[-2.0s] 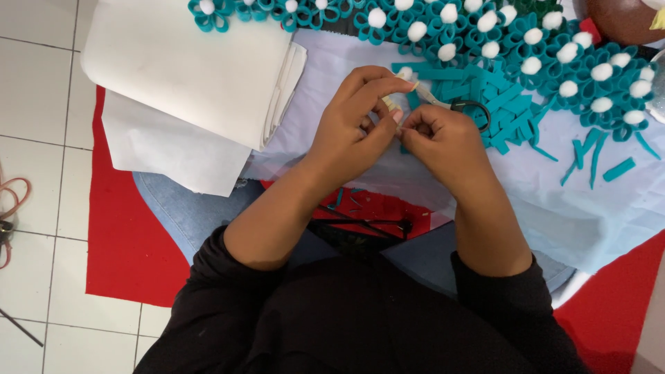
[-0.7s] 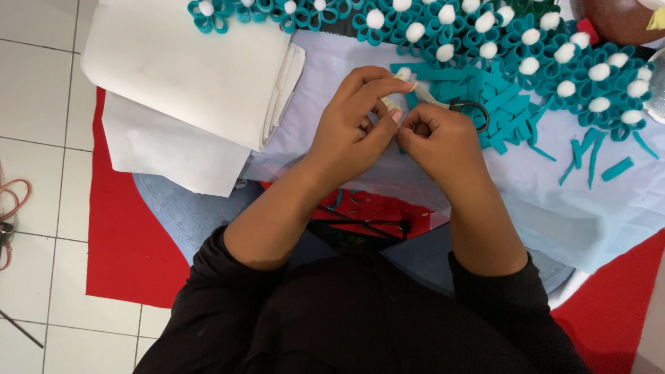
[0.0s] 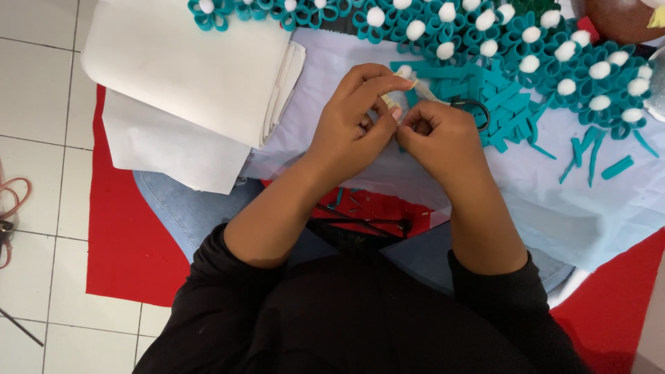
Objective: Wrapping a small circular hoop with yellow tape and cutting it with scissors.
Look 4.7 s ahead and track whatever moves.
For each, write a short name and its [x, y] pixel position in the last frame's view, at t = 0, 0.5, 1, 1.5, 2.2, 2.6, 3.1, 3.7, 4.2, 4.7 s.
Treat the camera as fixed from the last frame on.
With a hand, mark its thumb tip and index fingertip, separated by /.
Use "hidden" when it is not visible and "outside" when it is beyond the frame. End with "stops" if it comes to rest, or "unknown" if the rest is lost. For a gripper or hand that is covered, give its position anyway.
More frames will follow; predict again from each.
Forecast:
left hand: [397, 116]/[409, 87] [394, 114]/[408, 86] [400, 119]/[409, 106] [402, 119]/[411, 90] [388, 133]/[416, 92] [389, 133]/[419, 93] [388, 134]/[419, 93] [389, 132]/[419, 93] [405, 148]/[421, 91] [403, 149]/[426, 88]
right hand: [400, 134]/[406, 133] [415, 118]/[419, 132] [425, 113]/[431, 87] [429, 123]/[433, 118] [412, 163]/[400, 141] [410, 165]/[400, 144] [409, 166]/[398, 144] [420, 164]/[412, 146] [426, 149]/[421, 132] [421, 149]/[421, 142]

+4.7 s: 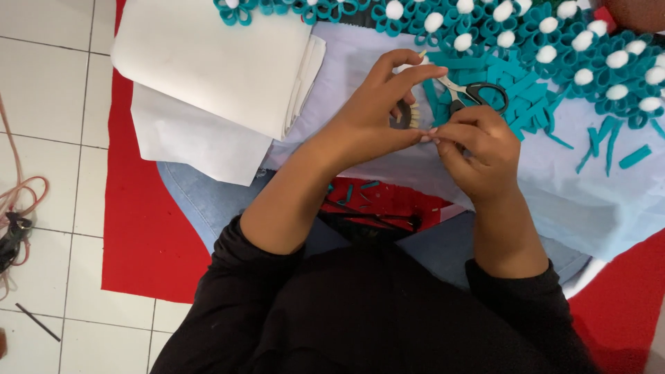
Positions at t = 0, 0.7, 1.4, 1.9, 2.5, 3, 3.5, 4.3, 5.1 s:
left hand: [418, 139]/[442, 76] [407, 122]/[443, 74] [424, 119]/[456, 87] [432, 129]/[467, 87] [444, 119]/[471, 68] [444, 115]/[477, 71] [433, 109]/[465, 62] [434, 111]/[458, 61] [428, 115]/[454, 58]
right hand: [436, 138]/[436, 131] [453, 146]/[424, 133] [458, 146]/[431, 131] [472, 149]/[443, 129] [456, 132]/[465, 103] [454, 127]/[454, 126] [448, 123]/[444, 128] [446, 121]/[444, 126] [454, 119]/[450, 128]

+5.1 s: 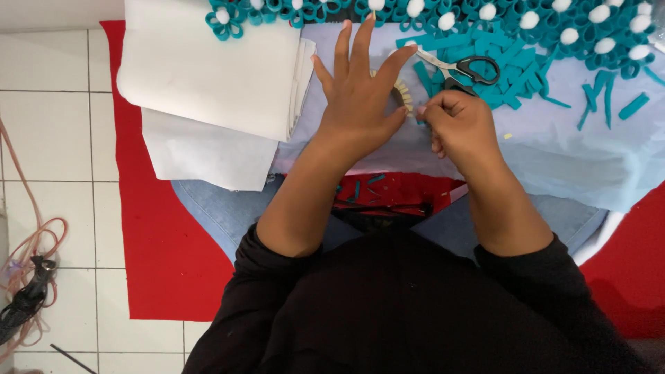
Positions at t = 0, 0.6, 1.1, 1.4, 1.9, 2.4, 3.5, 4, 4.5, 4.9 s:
yellow tape roll with small tabs on its rim: [381, 103] [381, 103] [381, 103] [381, 103] [381, 103] [381, 103] [381, 103] [381, 103] [381, 103] [319, 82]
left hand: [400, 109]/[412, 52] [380, 80]/[383, 39] [393, 82]/[404, 40] [403, 88]/[425, 52] [393, 96]/[410, 47] [392, 107]/[406, 46] [389, 104]/[403, 51] [374, 68]/[372, 26] [278, 58]/[264, 32] [297, 60]/[288, 30]
right hand: [424, 109]/[421, 118] [411, 114]/[413, 127] [421, 89]/[422, 69] [423, 84]/[420, 77] [420, 115]/[413, 114] [414, 116]/[406, 118] [414, 117]/[406, 122] [420, 108]/[415, 111] [327, 153]/[326, 136] [330, 119]/[336, 113]

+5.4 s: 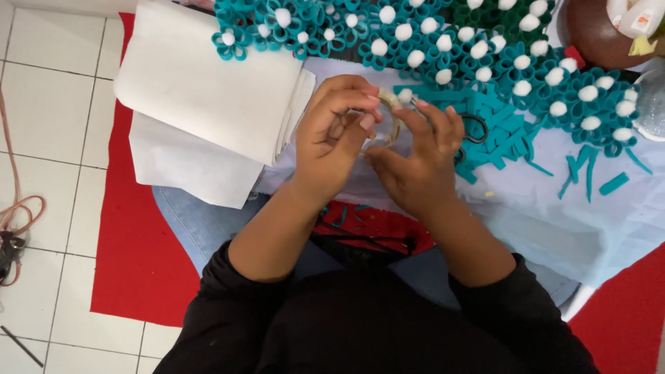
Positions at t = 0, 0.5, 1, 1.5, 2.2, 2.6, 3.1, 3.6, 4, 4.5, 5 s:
yellow tape roll with small tabs on its rim: [368, 121] [380, 131] stops
left hand: [374, 113]/[380, 100] [352, 100]/[356, 74] [396, 135]/[405, 101] [410, 143]/[420, 107] [397, 155]/[386, 160] [395, 153]/[388, 158] [393, 156]/[396, 150] [392, 156]/[390, 158] [392, 156]/[390, 155] [392, 155]/[396, 144] [393, 157]/[398, 148]
right hand: [363, 154]/[371, 150] [362, 166]/[379, 148] [411, 146]/[416, 134] [423, 142]/[428, 140] [413, 149]/[408, 153] [416, 149]/[407, 153] stops

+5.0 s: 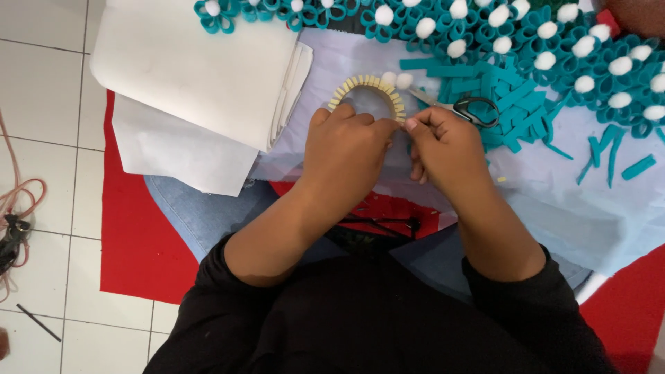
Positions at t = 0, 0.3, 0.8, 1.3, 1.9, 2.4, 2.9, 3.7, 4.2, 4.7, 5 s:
black-handled scissors: [454, 109] [454, 109] [457, 116] [489, 101] [560, 47] [631, 47] [571, 63] [485, 78] [439, 98] [531, 52] [482, 71]
left hand: [385, 138]/[390, 128] [382, 139]/[388, 129] [377, 134]/[381, 126] [366, 94]/[372, 75] [351, 72]/[362, 56] [346, 62]/[357, 52] [344, 70]/[359, 57] [340, 69]/[355, 55] [341, 63]/[355, 53] [341, 71]/[356, 58] [336, 61]/[350, 46]
right hand: [412, 124]/[406, 137] [432, 124]/[429, 126] [457, 127]/[458, 97] [483, 121]/[474, 74] [507, 72]/[554, 27] [634, 94]/[616, 26] [525, 91]/[557, 38] [458, 101]/[493, 61] [439, 124]/[446, 84] [490, 80]/[552, 37] [449, 98]/[502, 49]

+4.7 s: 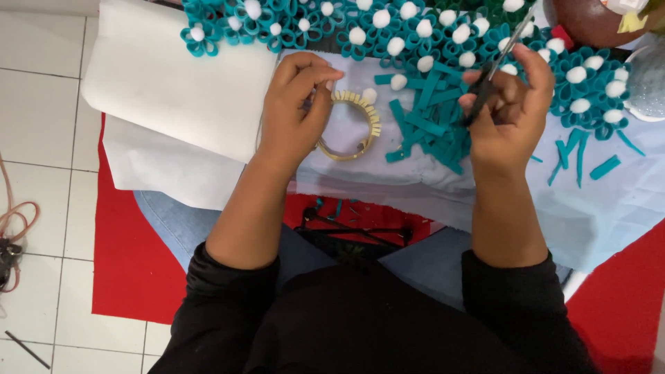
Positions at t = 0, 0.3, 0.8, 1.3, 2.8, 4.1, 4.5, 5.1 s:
yellow tape roll with small tabs on its rim: [346, 126] [346, 126] [347, 121] [366, 98] [428, 83] [387, 73] [382, 72] [377, 82]
black-handled scissors: [492, 73] [450, 90] [427, 105] [425, 135] [421, 139] [427, 134] [428, 145] [442, 141]
left hand: [328, 89]/[341, 77] [322, 80]/[334, 66] [313, 141]/[307, 141] [331, 121]/[337, 120] [379, 114]/[387, 120] [360, 116]/[376, 107] [370, 124]/[362, 106] [362, 109]/[362, 96]
right hand: [468, 94]/[521, 54] [432, 111]/[477, 65] [418, 121]/[432, 85] [416, 161]/[422, 112] [399, 137]/[437, 115] [409, 158]/[434, 114] [416, 166]/[425, 119] [433, 162]/[430, 116]

